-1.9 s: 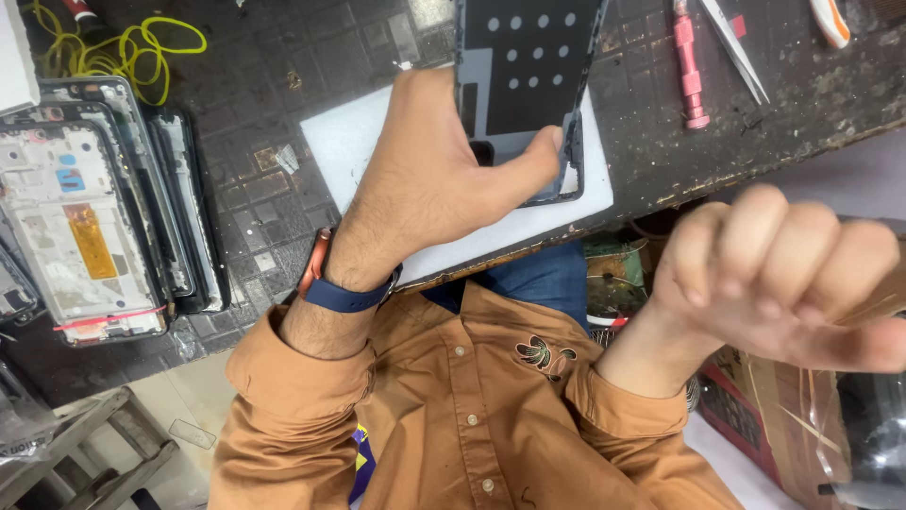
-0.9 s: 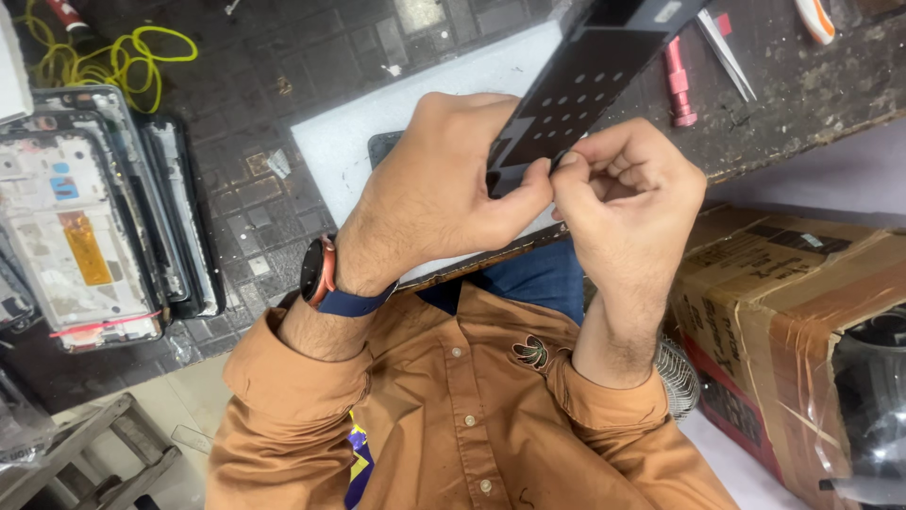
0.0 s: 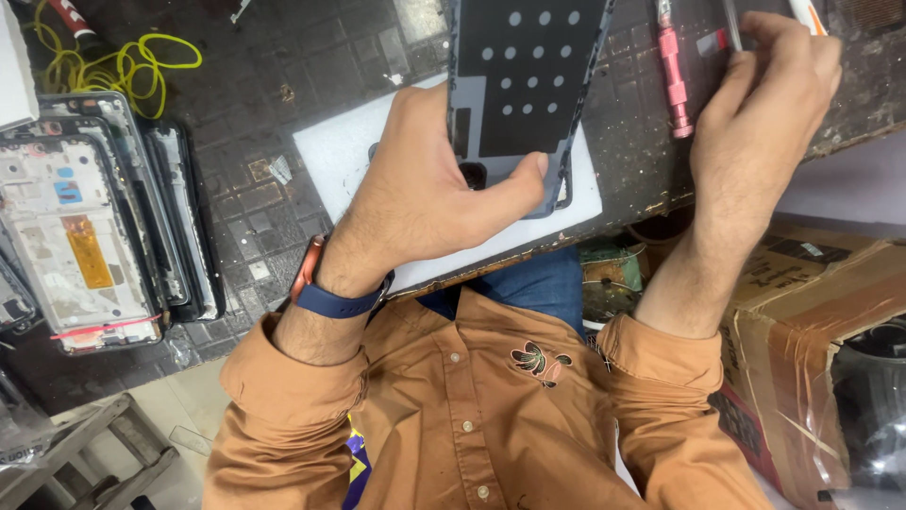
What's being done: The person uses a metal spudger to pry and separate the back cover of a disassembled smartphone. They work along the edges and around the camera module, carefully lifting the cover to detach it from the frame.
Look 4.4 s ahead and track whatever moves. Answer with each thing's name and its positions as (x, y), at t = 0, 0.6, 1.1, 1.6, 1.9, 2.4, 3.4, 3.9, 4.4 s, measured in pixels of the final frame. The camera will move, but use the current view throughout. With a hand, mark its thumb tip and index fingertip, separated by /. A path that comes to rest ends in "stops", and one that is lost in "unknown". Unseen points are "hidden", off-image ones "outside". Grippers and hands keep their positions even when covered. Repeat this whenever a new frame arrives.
dark gray phone back cover: (524, 68) (453, 34) (382, 18) (427, 38) (523, 120) (486, 139) (505, 137) (503, 143) (496, 144)
opened smartphone with yellow-edged battery: (558, 184) (558, 184) (478, 178) (631, 78) (654, 74) (615, 83) (629, 86) stops
metal tweezers (pry tool): (733, 25) (577, 128) hidden hidden hidden hidden (609, 165) (588, 128) (525, 136)
left hand: (540, 165)/(531, 140) (500, 126)/(489, 106) (443, 95)/(428, 52) (460, 128)/(444, 53) (474, 176)/(488, 107) (445, 174)/(444, 131) (499, 155)/(481, 119) stops
right hand: (753, 77)/(751, 48) (529, 207)/(584, 99) (495, 222)/(521, 109) (610, 140)/(696, 97) (609, 126)/(705, 88) (572, 137)/(669, 89) (551, 181)/(583, 157) (539, 155)/(553, 156) (521, 150)/(532, 157)

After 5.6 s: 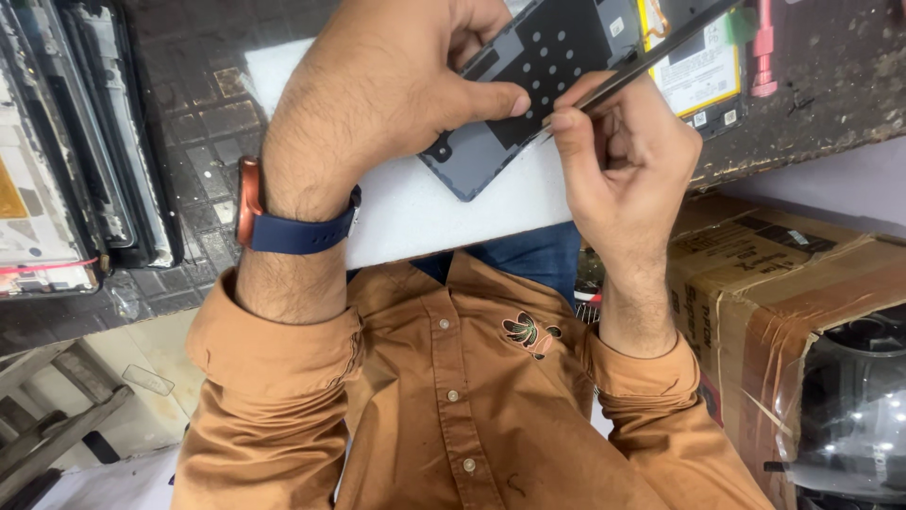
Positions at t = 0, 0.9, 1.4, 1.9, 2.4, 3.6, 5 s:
dark gray phone back cover: (529, 82) (545, 39) (593, 41) (564, 46) (546, 34) (557, 45) (543, 20)
metal tweezers (pry tool): (644, 62) (713, 53) (678, 74) (617, 63) (636, 40) (593, 48) (670, 81)
left hand: (519, 106)/(493, 59) (544, 63)/(544, 2) (577, 97)/(576, 69) (561, 104)/(542, 86) (553, 75)/(530, 50) (552, 95)/(530, 70) (551, 75)/(529, 57)
right hand: (561, 102)/(572, 108) (640, 106)/(618, 93) (592, 92)/(599, 94) (575, 106)/(578, 102) (598, 80)/(600, 80) (572, 95)/(588, 96) (613, 110)/(613, 100)

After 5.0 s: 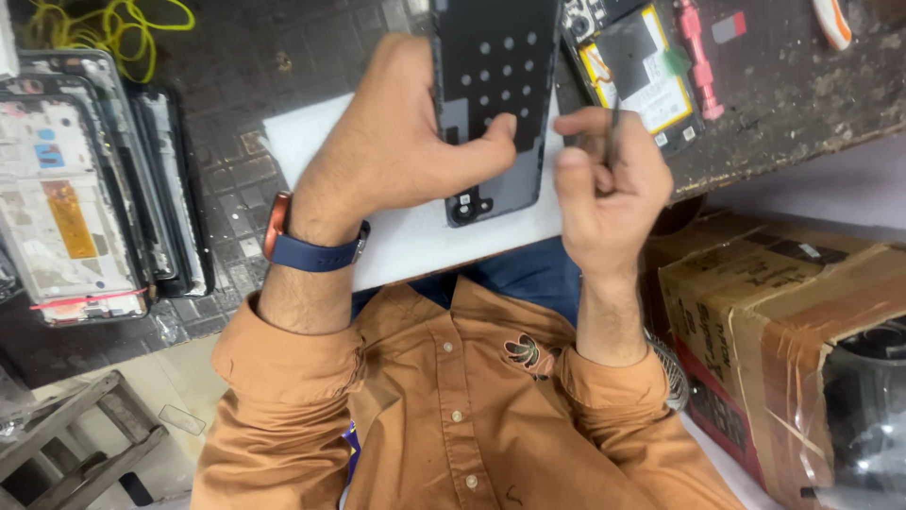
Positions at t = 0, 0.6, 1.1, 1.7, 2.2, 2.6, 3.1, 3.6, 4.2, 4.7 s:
dark gray phone back cover: (495, 88) (520, 93) (509, 91) (503, 87) (484, 66) (518, 110) (530, 130) (508, 190) (458, 195) (446, 202)
metal tweezers (pry tool): (613, 125) (577, 112) (555, 86) (572, 93) (641, 133) (604, 114) (595, 115) (656, 116) (615, 94) (561, 117)
left hand: (506, 129)/(489, 115) (519, 141)/(503, 116) (518, 123)/(493, 103) (516, 121)/(489, 108) (504, 96)/(491, 86) (524, 155)/(508, 145) (521, 175)/(515, 159) (496, 232)/(489, 211) (498, 179)/(515, 157) (496, 198)/(523, 135)
right hand: (567, 151)/(570, 142) (545, 144)/(553, 141) (544, 135)/(560, 133) (556, 148)/(569, 148) (621, 162)/(595, 187) (569, 131)/(570, 123) (569, 147)/(568, 144) (596, 126)/(610, 119) (587, 139)/(584, 133) (545, 145)/(552, 131)

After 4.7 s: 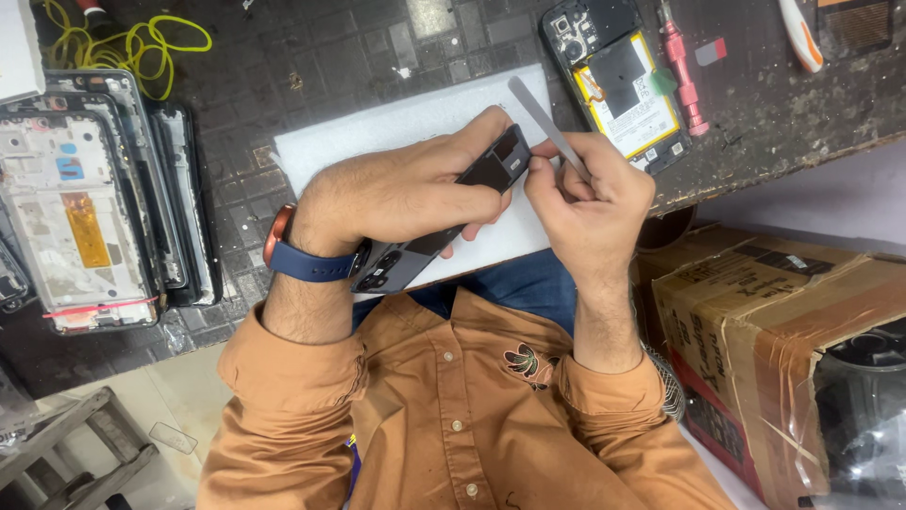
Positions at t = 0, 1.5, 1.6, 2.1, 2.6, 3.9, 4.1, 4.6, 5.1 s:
dark gray phone back cover: (446, 213) (451, 212) (446, 210) (459, 200) (488, 49) (524, 58) (516, 53) (506, 50) (517, 56)
metal tweezers (pry tool): (552, 133) (571, 124) (621, 103) (595, 107) (567, 112) (554, 158) (552, 167) (559, 144) (560, 143)
left hand: (493, 208)/(516, 149) (500, 199)/(517, 137) (498, 194)/(511, 151) (495, 104)/(526, 176) (521, 90)/(517, 85) (524, 128)/(513, 111) (523, 123)/(512, 102) (517, 123)/(503, 102) (517, 130)/(512, 93)
right hand: (538, 159)/(544, 146) (566, 154)/(569, 146) (586, 145)/(577, 150) (563, 137)/(554, 132) (528, 162)/(528, 152) (525, 165)/(519, 159) (529, 167)/(519, 163) (529, 154)/(532, 145) (527, 161)/(531, 154)

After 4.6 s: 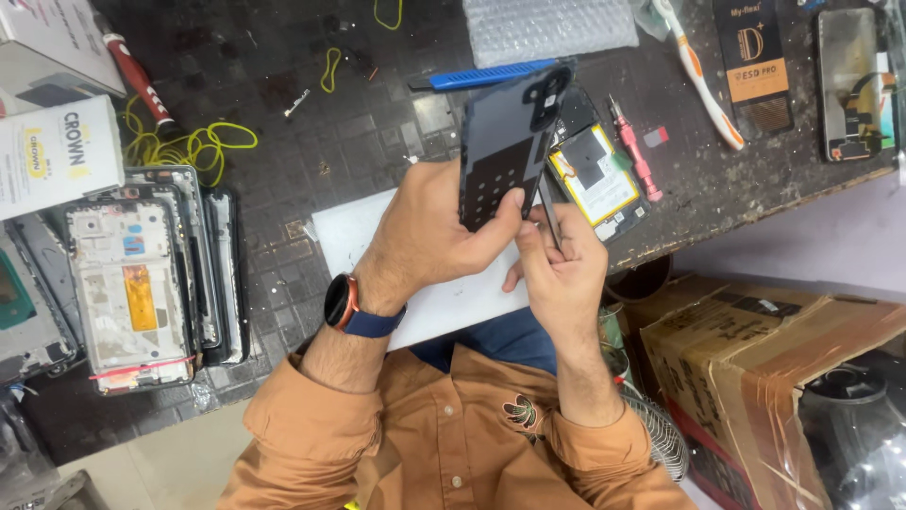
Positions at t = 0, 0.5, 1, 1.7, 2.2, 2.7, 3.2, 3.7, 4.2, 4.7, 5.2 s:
dark gray phone back cover: (507, 147) (515, 152) (511, 157) (502, 152) (500, 157) (522, 160) (501, 140) (483, 129) (510, 144) (479, 134) (495, 142)
metal tweezers (pry tool): (548, 213) (549, 211) (542, 219) (550, 193) (548, 201) (537, 211) (540, 193) (550, 191) (540, 222) (545, 186) (548, 178)
left hand: (518, 199)/(505, 184) (518, 205)/(512, 177) (522, 204)/(507, 188) (523, 199)/(511, 190) (518, 200)/(509, 189) (517, 207)/(520, 158) (513, 192)/(504, 173) (512, 183)/(500, 181) (516, 198)/(508, 177) (511, 184)/(501, 186) (512, 184)/(495, 177)
right hand: (525, 221)/(526, 213) (523, 226)/(525, 221) (526, 227)/(525, 219) (528, 228)/(533, 222) (523, 224)/(529, 218) (513, 214)/(522, 234) (517, 221)/(531, 234) (529, 221)/(532, 215) (522, 223)/(518, 215) (532, 220)/(530, 218) (536, 226)/(535, 222)

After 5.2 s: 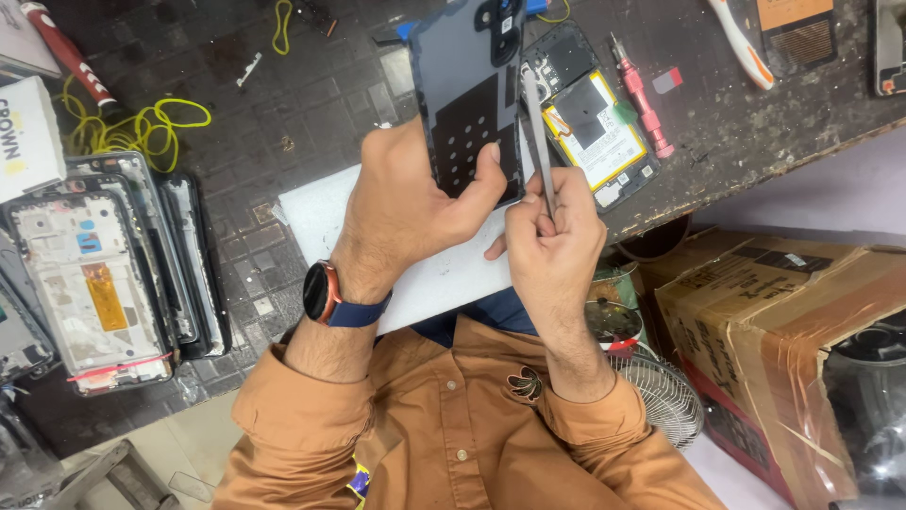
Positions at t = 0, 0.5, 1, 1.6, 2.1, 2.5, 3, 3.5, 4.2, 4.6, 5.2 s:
dark gray phone back cover: (470, 105) (362, 80) (412, 90) (488, 136) (496, 137) (497, 126) (559, 125) (543, 143) (530, 135) (533, 135) (539, 137)
metal tweezers (pry tool): (539, 142) (530, 160) (563, 183) (544, 188) (548, 190) (547, 187) hidden hidden hidden hidden hidden
left hand: (492, 154)/(473, 147) (440, 119)/(436, 132) (466, 148)/(453, 159) (498, 191)/(488, 174) (502, 200)/(494, 180) (503, 197)/(492, 174) (485, 138)/(458, 164) (475, 148)/(459, 152) (464, 130)/(450, 128) (425, 98)/(419, 110) (476, 135)/(473, 125)
right hand: (528, 197)/(527, 192) (544, 205)/(528, 218) (519, 199)/(530, 192) (515, 196)/(519, 189) (523, 197)/(524, 195) (528, 201)/(524, 196) (540, 192)/(528, 173) (527, 208)/(509, 191) (519, 202)/(504, 184) (527, 201)/(507, 189) (528, 203)/(512, 191)

